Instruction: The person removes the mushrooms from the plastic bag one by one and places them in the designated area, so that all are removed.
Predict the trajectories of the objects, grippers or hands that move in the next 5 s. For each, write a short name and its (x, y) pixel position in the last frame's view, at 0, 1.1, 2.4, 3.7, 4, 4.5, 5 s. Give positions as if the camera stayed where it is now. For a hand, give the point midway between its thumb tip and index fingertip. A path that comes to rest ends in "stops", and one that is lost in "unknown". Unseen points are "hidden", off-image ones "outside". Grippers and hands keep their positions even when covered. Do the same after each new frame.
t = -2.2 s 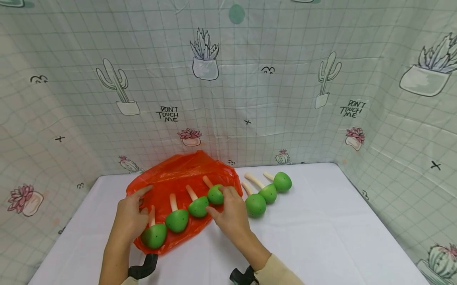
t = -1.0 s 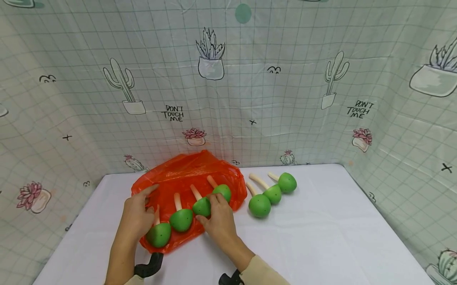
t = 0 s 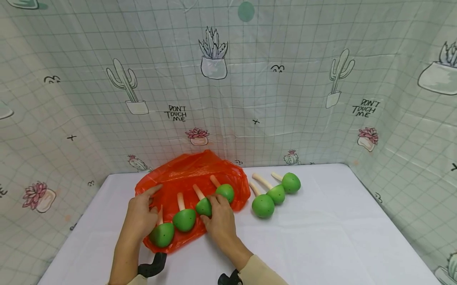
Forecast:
green toy mushroom with white stem: (204, 206) (205, 204) (220, 196) (303, 168) (309, 171) (315, 180) (313, 186)
right hand: (207, 206) (209, 204) (225, 196) (308, 168) (315, 171) (320, 180) (319, 185)

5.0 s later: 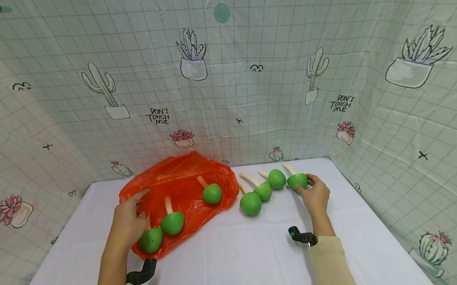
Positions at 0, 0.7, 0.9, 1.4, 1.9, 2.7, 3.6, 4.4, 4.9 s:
right hand: (303, 179) (302, 179) (302, 179) (302, 176) (291, 171) (238, 176) (182, 209) (176, 219) (177, 219)

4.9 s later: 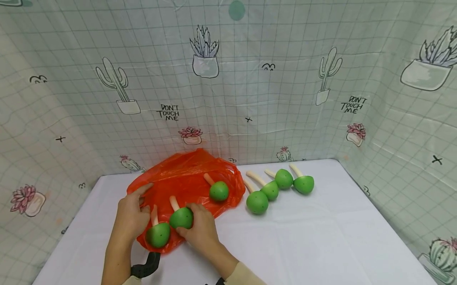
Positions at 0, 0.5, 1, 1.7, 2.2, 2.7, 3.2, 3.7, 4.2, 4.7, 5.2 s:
green toy mushroom with white stem: (181, 217) (186, 212) (191, 209) (227, 186) (261, 171) (283, 171) (293, 180) (296, 190) (295, 198) (293, 201) (293, 201)
right hand: (184, 215) (190, 209) (194, 205) (228, 184) (262, 171) (284, 169) (293, 179) (295, 189) (295, 196) stops

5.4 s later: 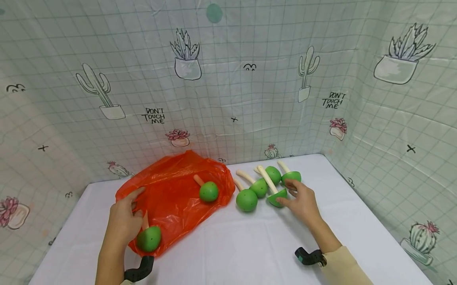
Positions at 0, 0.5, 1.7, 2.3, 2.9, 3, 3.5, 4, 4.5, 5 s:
green toy mushroom with white stem: (149, 237) (149, 237) (149, 237) (148, 236) (149, 236) (149, 235) (153, 232) (162, 226) (171, 219) (189, 211)
right hand: (282, 189) (260, 179) (163, 220) (154, 230) (152, 234) (152, 234) (155, 232) (166, 225) (177, 217) (194, 210)

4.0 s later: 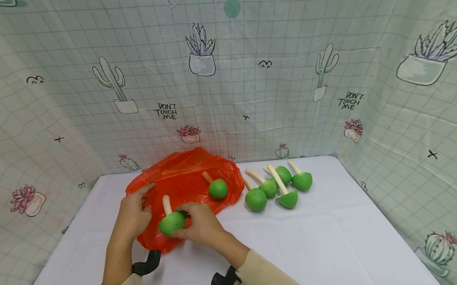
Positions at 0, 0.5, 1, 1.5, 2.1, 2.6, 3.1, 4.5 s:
green toy mushroom with white stem: (171, 222) (181, 216) (199, 208) (221, 198) (253, 194) (270, 197) (277, 205) (277, 220)
right hand: (176, 221) (187, 214) (204, 207) (227, 198) (258, 193) (275, 198) (281, 205) (283, 213)

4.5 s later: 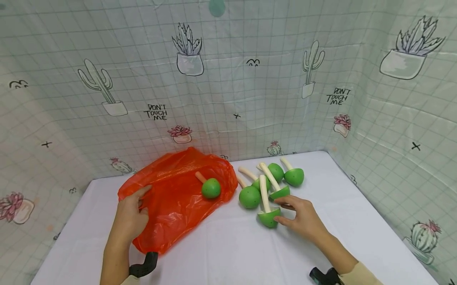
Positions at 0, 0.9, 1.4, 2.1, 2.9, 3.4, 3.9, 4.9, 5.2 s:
green toy mushroom with white stem: (211, 188) (211, 188) (211, 188) (208, 187) (209, 187) (208, 189) (205, 191) (218, 189) (230, 186)
right hand: (275, 209) (245, 192) (223, 186) (211, 184) (213, 183) (211, 186) (209, 187) (224, 185) (236, 182)

